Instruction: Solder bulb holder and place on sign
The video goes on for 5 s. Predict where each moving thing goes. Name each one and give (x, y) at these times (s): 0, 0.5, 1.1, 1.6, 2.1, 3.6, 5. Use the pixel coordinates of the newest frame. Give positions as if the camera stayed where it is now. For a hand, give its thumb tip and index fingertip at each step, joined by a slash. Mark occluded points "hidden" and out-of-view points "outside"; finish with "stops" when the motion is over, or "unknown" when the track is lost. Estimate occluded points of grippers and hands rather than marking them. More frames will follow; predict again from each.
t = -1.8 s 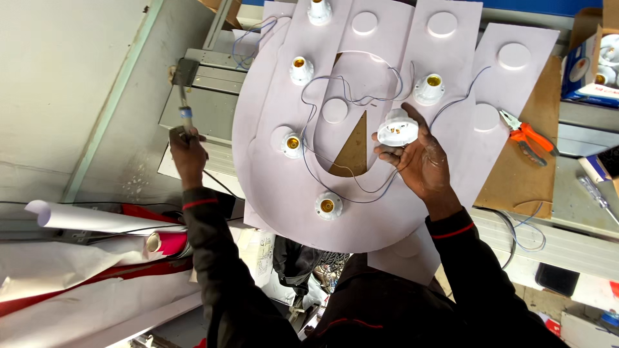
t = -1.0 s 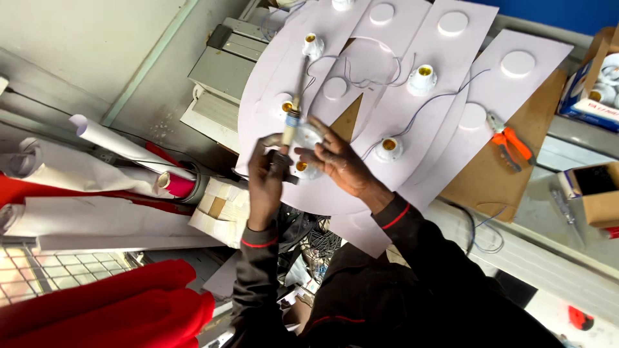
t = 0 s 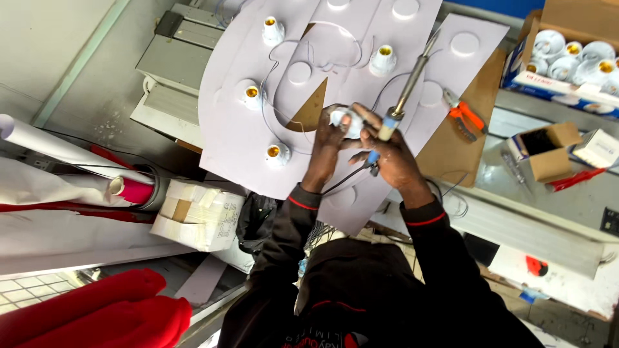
soldering iron with blue and cream handle: (390, 124) (373, 123) (390, 123) (338, 134) (374, 115) (349, 168) (359, 143)
white bulb holder with brass socket: (346, 122) (334, 134) (300, 115) (305, 104) (279, 118) (285, 121) (307, 113)
left hand: (343, 117)/(340, 104) (316, 123)/(341, 120) (287, 104)/(308, 97) (293, 95)/(303, 92) (248, 94)/(277, 94) (244, 101)/(271, 81) (292, 99)/(307, 99)
right hand: (363, 134)/(354, 106) (346, 125)/(343, 108) (376, 133)/(385, 116) (336, 156)/(326, 147) (380, 132)/(392, 119) (357, 183)/(357, 169) (351, 159)/(356, 153)

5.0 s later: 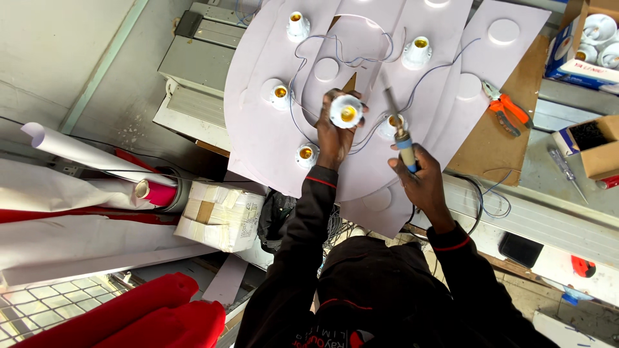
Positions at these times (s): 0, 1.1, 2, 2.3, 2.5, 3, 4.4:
soldering iron with blue and cream handle: (403, 142) (377, 167) (377, 167) (378, 167) (378, 167) (383, 162) (382, 163)
white bulb holder with brass socket: (346, 111) (332, 113) stops
left hand: (331, 97)/(346, 97) (316, 103)/(328, 100) (312, 106)/(333, 104) (316, 106)/(331, 105) (316, 105)/(330, 105) stops
right hand: (395, 159)/(398, 152) (380, 184)/(385, 172) (381, 182)/(385, 172) (383, 183)/(386, 172) (383, 183)/(386, 173) (388, 175)/(392, 163) (385, 180)/(397, 171)

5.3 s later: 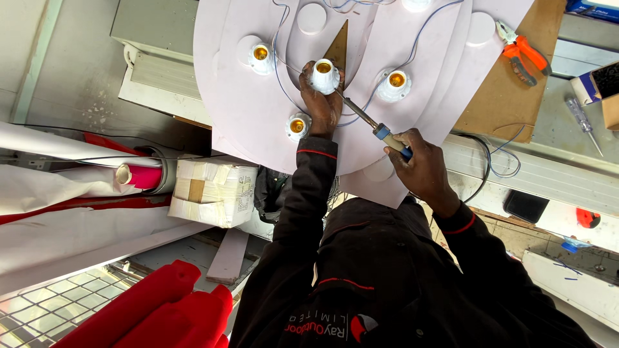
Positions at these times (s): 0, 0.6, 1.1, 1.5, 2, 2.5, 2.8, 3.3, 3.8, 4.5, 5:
soldering iron with blue and cream handle: (382, 131) (380, 134) (381, 136) (379, 141) (384, 139) (377, 142) stops
right hand: (387, 150)/(399, 139) (385, 151)/(394, 141) (387, 148)/(397, 143) (388, 151)/(386, 146) (387, 155)/(393, 144) (388, 150)/(384, 150) (381, 152)/(382, 149) (381, 151)/(382, 147) (376, 156)/(380, 150) (381, 150)/(378, 153) (385, 145)/(375, 161)

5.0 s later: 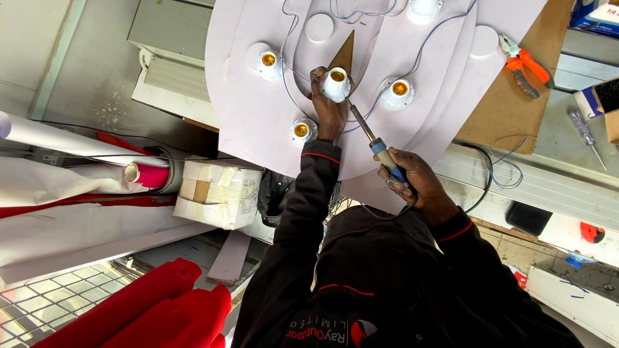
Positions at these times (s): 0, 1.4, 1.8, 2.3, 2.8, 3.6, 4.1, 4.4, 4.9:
soldering iron with blue and cream handle: (378, 147) (394, 148) (420, 144) (431, 82) (423, 83) (438, 79) (480, 75) (499, 75) (497, 76)
white bulb holder with brass socket: (336, 84) (351, 80) (311, 35) (393, 87) (383, 87) (393, 85) outside outside outside
left hand: (319, 73)/(324, 74) (333, 66)/(342, 63) (293, 26)/(300, 17) (380, 64)/(397, 60) (366, 75)/(380, 66) (405, 91)/(397, 58) outside outside outside
right hand: (388, 147)/(379, 163) (394, 163)/(408, 153) (432, 157)/(409, 157) (409, 104)/(414, 103) (396, 106)/(409, 92) (408, 98)/(422, 89) (449, 95)/(459, 87) (472, 86)/(479, 86) (477, 86)/(476, 83)

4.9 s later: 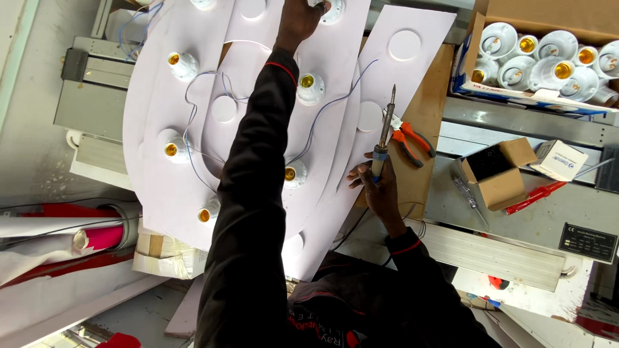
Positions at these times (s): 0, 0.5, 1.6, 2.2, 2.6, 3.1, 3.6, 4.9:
soldering iron with blue and cream handle: (379, 154) (371, 160) (282, 204) (303, 195) (308, 186) (366, 158) (367, 161) (260, 234)
white bulb holder with brass socket: (329, 10) (322, 17) (322, 17) (322, 17) (322, 17) (322, 17) (329, 5) (223, 175)
white bulb holder with brass socket: (309, 88) (306, 86) (231, 227) (256, 220) (260, 219) (273, 111) hidden (222, 196)
left hand: (327, 5)/outside (313, 105)/(308, 66) (197, 250)/(221, 192) (233, 211)/(261, 190) (233, 222)/(263, 190) (286, 107)/(288, 102) (343, 6)/outside (210, 173)/(219, 166)
right hand: (361, 166)/(365, 158) (354, 175)/(358, 174) (259, 225)/(265, 200) (277, 211)/(288, 198) (284, 205)/(294, 191) (347, 165)/(354, 162) (352, 169)/(356, 158) (272, 253)/(272, 237)

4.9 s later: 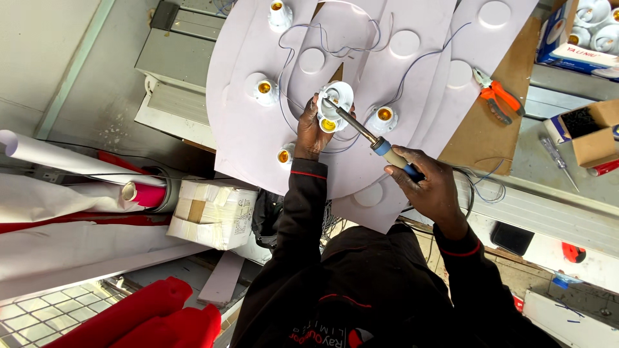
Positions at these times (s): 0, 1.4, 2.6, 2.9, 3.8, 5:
soldering iron with blue and cream handle: (381, 147) (430, 154) (429, 152) (431, 158) (433, 155) (434, 141)
white bulb holder with brass socket: (337, 98) (357, 106) (355, 110) (361, 111) (360, 114) (360, 108)
white bulb holder with brass socket: (330, 120) (343, 124) (340, 127) (343, 128) stops
left hand: (320, 98)/(330, 91) (355, 106)/(360, 99) (352, 110)/(353, 111) (358, 111)/(362, 108) (359, 116)/(359, 114) (354, 107)/(359, 104)
right hand: (391, 167)/(395, 149) (444, 175)/(441, 159) (440, 170)/(446, 149) (449, 169)/(439, 177) (452, 160)/(449, 183) (441, 159)/(453, 143)

